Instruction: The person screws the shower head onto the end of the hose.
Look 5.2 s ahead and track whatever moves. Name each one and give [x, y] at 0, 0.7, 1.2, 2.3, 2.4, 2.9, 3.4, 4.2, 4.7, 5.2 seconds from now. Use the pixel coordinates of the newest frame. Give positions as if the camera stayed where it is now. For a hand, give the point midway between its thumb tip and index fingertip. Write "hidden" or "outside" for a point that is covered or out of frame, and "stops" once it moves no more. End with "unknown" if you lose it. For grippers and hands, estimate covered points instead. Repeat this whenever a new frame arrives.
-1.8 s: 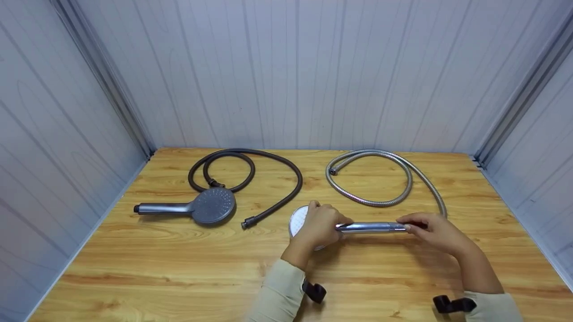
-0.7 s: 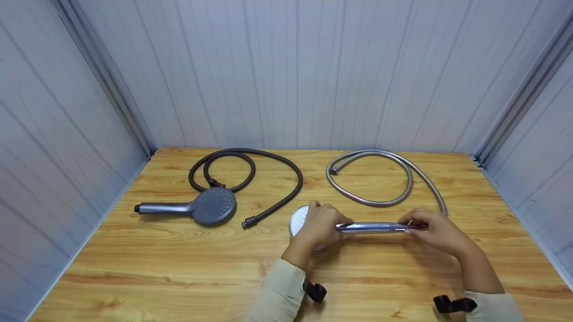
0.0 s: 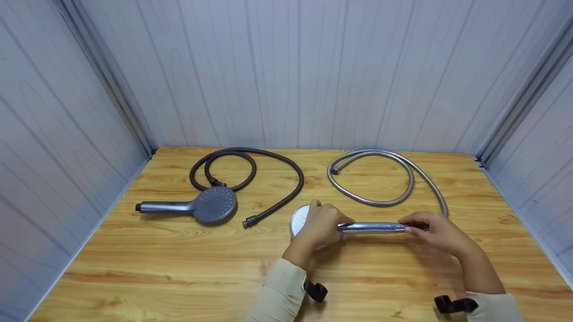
chrome shower head with white face: [342, 228] [342, 228] [343, 228] [347, 231] [348, 232] [352, 234] [358, 236] [369, 231] [375, 229] [373, 223]
left hand: [347, 226] [347, 227] [347, 227] [352, 230] [352, 230] [358, 235] [364, 236] [374, 231] [379, 231] [377, 223]
right hand: [399, 225] [399, 224] [399, 224] [404, 230] [404, 231] [408, 233] [414, 233] [425, 228] [429, 226] [428, 223]

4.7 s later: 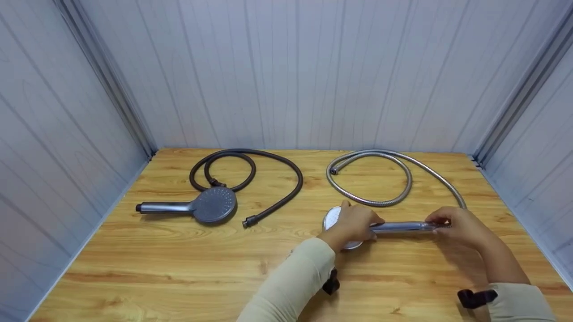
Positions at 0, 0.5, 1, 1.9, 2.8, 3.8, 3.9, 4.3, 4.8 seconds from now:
chrome shower head with white face: [373, 228] [372, 222] [371, 219] stops
left hand: [378, 229] [376, 222] [375, 218] [372, 216] [377, 212] [357, 208] [354, 208] [342, 208] [331, 211]
right hand: [427, 225] [426, 221] [424, 221] [422, 219] [419, 216] [407, 219] [406, 220] [401, 221] [392, 220]

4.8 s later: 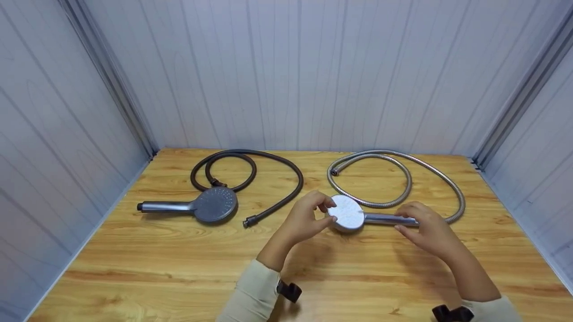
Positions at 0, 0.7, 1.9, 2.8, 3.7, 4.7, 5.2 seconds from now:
left hand: [331, 212] [318, 216] [285, 209] [248, 205] [228, 202] [211, 203] [206, 206]
right hand: [392, 221] [382, 222] [359, 217] [349, 215] [338, 216] [322, 220] [312, 220]

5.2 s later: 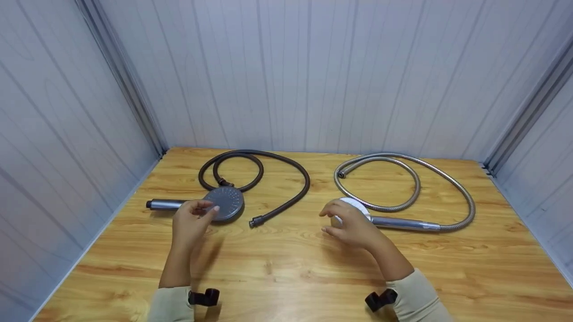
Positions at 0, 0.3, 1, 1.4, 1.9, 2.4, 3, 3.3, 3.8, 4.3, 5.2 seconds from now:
dark gray shower head: [206, 205] [206, 205] [206, 205] [206, 205] [206, 205] [206, 205] [206, 205] [208, 203] [212, 201] [215, 201] [216, 199]
left hand: [213, 205] [208, 205] [200, 207] [195, 209] [194, 211] [195, 209] [198, 210] [196, 209] [194, 209] [192, 207] [216, 195]
right hand: [318, 222] [312, 221] [301, 219] [295, 216] [290, 213] [286, 210] [280, 210] [277, 212] [277, 212] [274, 212] [269, 214]

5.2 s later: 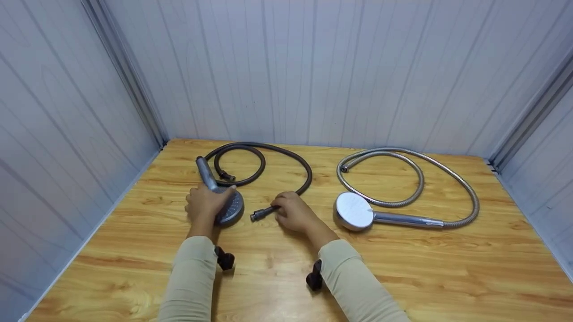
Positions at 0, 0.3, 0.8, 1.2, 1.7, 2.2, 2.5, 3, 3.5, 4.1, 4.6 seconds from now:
dark gray shower head: [218, 191] [219, 190] [218, 195] [216, 201] [215, 205] [214, 205] [214, 204] [213, 204] [211, 208] stops
left hand: [217, 187] [223, 190] [223, 195] [218, 200] [216, 206] [218, 203] [218, 196] [219, 195] [223, 199] stops
right hand: [271, 207] [271, 208] [271, 209] [272, 210] [272, 211] [269, 213] [267, 213] [265, 214] [262, 219] stops

